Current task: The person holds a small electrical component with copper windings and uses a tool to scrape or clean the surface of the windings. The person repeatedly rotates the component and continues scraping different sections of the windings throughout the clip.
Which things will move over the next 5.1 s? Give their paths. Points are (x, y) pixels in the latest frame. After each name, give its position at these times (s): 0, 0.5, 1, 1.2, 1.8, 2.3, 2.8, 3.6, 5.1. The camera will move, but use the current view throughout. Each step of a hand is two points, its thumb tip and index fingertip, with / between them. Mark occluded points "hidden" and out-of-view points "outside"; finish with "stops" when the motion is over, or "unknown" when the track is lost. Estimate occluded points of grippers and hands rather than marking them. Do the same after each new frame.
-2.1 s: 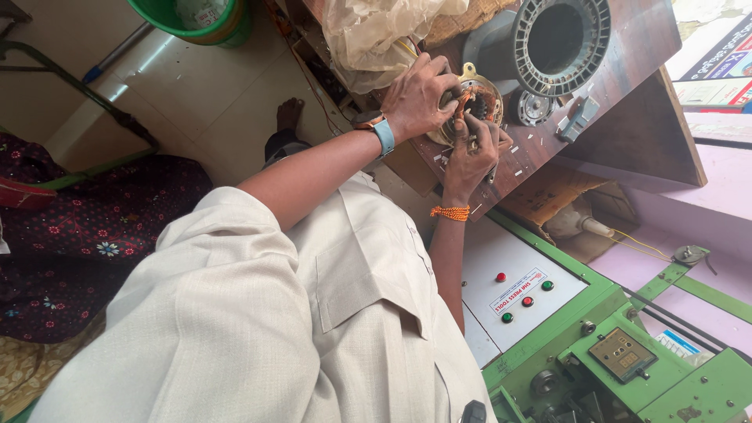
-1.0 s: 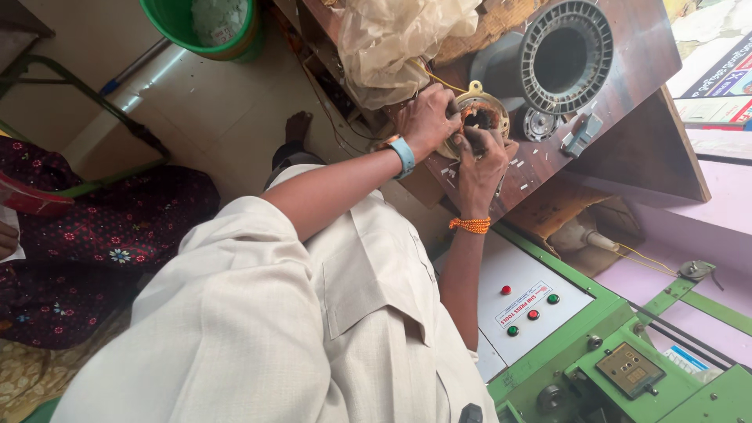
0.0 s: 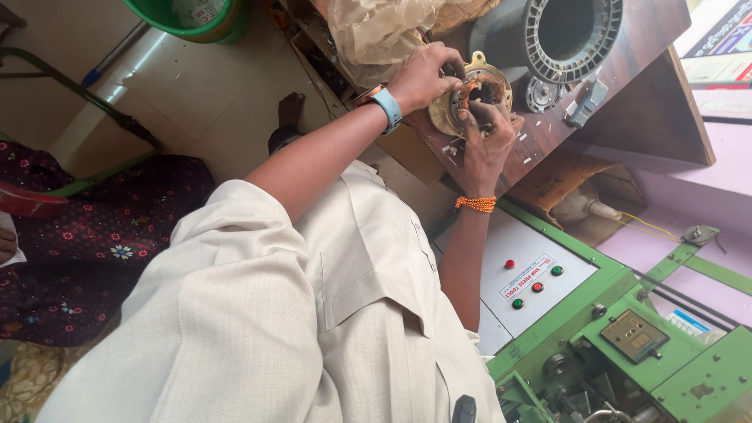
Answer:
left hand: (460, 82)/(461, 72) (456, 96)/(453, 86) (455, 91)/(449, 85) (455, 95)/(450, 86) (460, 89)/(457, 88) (458, 89)/(458, 79) (456, 83)/(452, 77) (471, 92)/(462, 82) (441, 77)/(433, 83)
right hand: (458, 113)/(468, 106) (457, 111)/(468, 104) (453, 109)/(466, 103) (453, 111)/(464, 104) (452, 110)/(465, 104) (449, 112)/(460, 107) (448, 111)/(459, 106) (458, 112)/(467, 101) (435, 113)/(506, 72)

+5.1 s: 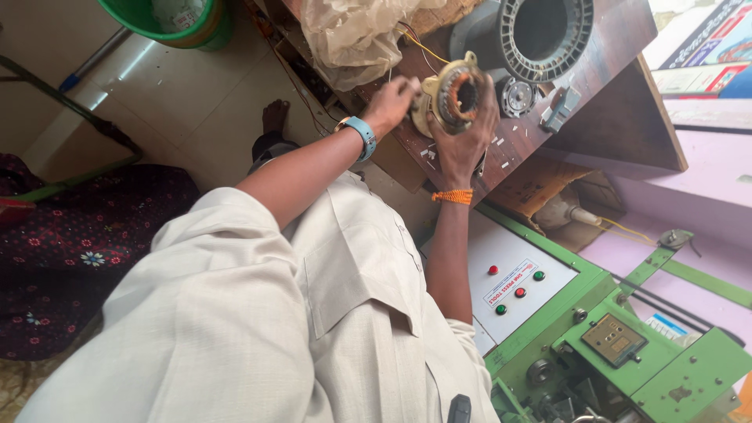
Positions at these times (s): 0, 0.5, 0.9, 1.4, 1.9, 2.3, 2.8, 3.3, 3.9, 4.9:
stator with copper windings: (458, 95) (491, 106) (473, 76) (468, 65) (454, 59) (459, 71) (462, 75) (454, 80) (451, 88) (456, 77)
cream plastic spool: (428, 109) (440, 84) (425, 56) (472, 27) stops
left hand: (430, 80)/(422, 87) (436, 81)/(428, 76) (452, 43)/(445, 43) (461, 84)/(469, 32) (442, 102)/(464, 26) (432, 86)/(480, 47) (442, 108)/(482, 48) (433, 89)/(467, 54) (445, 76)/(453, 49) (450, 69)/(464, 47)
right hand: (425, 115)/(494, 75) (447, 119)/(529, 105) (431, 91)/(514, 64) (438, 65)/(507, 43) (446, 107)/(498, 49) (456, 124)/(487, 78) (455, 115)/(490, 60) (454, 111)/(474, 58) (463, 81)/(473, 62) (478, 89)/(481, 85)

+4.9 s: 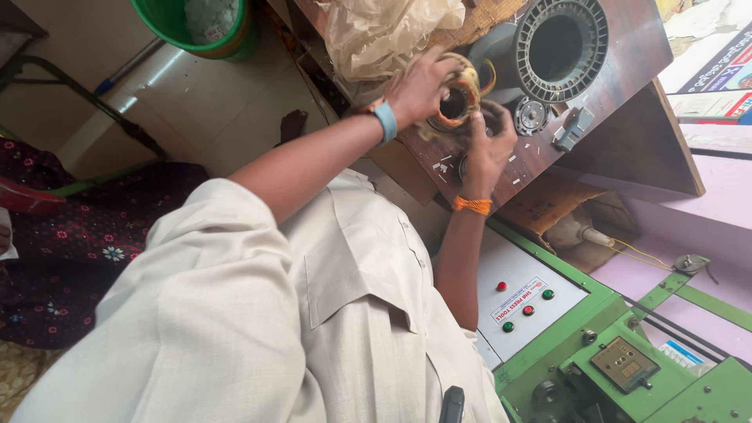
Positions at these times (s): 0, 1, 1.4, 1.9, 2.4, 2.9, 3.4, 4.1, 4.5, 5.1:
stator with copper windings: (454, 99) (461, 95) (456, 99) (449, 104) (459, 110) (454, 110) (453, 113) (454, 114) (457, 113) (462, 138)
cream plastic spool: (447, 85) (447, 85) (447, 85) (447, 85) (447, 85) (447, 85) (447, 85) (447, 85) (447, 85) (429, 146)
left hand: (448, 91)/(462, 71) (445, 92)/(462, 71) (451, 89)/(464, 83) (445, 120)/(437, 80) (454, 83)/(469, 70) (463, 81)/(466, 79) (463, 96)/(470, 87) (467, 88)/(457, 57) (455, 117)/(473, 88) (444, 135)/(443, 106)
right hand: (473, 111)/(477, 107) (463, 99)/(477, 84) (464, 94)/(471, 91) (471, 101)/(480, 96) (469, 106)/(486, 91) (470, 96)/(475, 89) (468, 106)/(484, 90) (488, 113)/(491, 106) (476, 122)/(486, 105) (482, 145)/(490, 137)

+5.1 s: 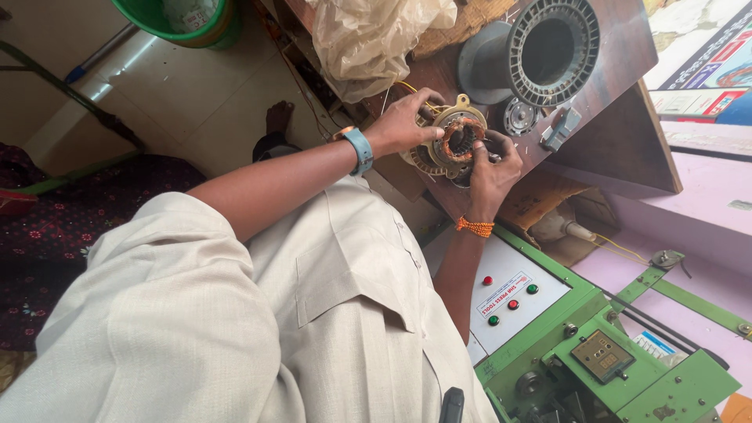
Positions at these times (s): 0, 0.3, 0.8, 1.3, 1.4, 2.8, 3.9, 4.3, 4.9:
stator with copper windings: (459, 135) (451, 141) (461, 128) (462, 134) (462, 133) (463, 128) (472, 125) (478, 121) (474, 116)
cream plastic spool: (432, 147) (426, 140) (449, 141) stops
left hand: (442, 132)/(441, 103) (421, 104)/(410, 117) (462, 104)/(457, 90) (454, 119)/(469, 121) (453, 119)/(469, 121) (453, 121)/(460, 103) (478, 105)/(484, 101) (477, 113)/(484, 84) (476, 95)/(486, 88)
right hand: (479, 143)/(487, 134) (470, 150)/(479, 140) (473, 133)/(491, 122) (473, 130)/(481, 126) (473, 130)/(480, 127) (469, 129)/(485, 115) (482, 116)/(488, 113) (493, 113)/(501, 116) (487, 110)/(495, 105)

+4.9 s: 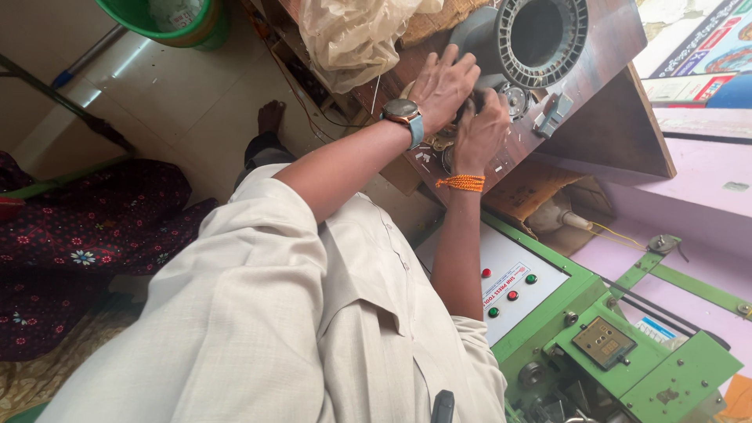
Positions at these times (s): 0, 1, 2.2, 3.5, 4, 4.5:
stator with copper windings: (456, 108) (444, 112) (441, 113) (457, 119) (448, 113) (449, 109)
left hand: (457, 86)/(467, 78) (449, 99)/(454, 91) (432, 110)/(436, 87) (467, 101)/(467, 85) (448, 98)/(466, 94) (457, 82)/(467, 82)
right hand: (469, 101)/(477, 96) (460, 104)/(468, 96) (467, 106)/(473, 97) (469, 110)/(478, 109) (460, 120)/(476, 106) (466, 102)/(474, 96)

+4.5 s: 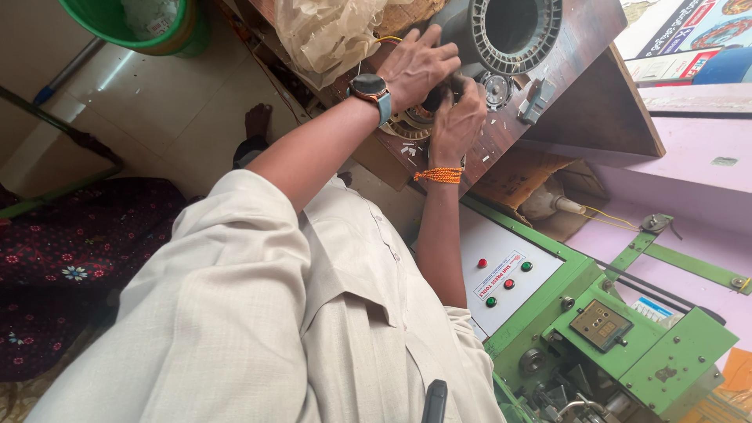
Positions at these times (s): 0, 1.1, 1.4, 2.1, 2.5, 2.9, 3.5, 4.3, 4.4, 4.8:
left hand: (439, 69)/(448, 68) (423, 83)/(427, 63) (422, 83)/(419, 69) (443, 74)/(445, 76) (445, 78)/(446, 64) (417, 96)/(445, 76) (420, 92)/(425, 72) (427, 80)/(425, 62) (423, 84)/(424, 67) (431, 76)/(436, 70)
right hand: (448, 89)/(456, 82) (438, 90)/(453, 77) (440, 86)/(449, 80) (446, 86)/(456, 85) (453, 88)/(458, 86) (460, 117)/(459, 114) (432, 93)/(442, 76) (435, 92)/(448, 76) (434, 92)/(446, 73) (440, 92)/(448, 82)

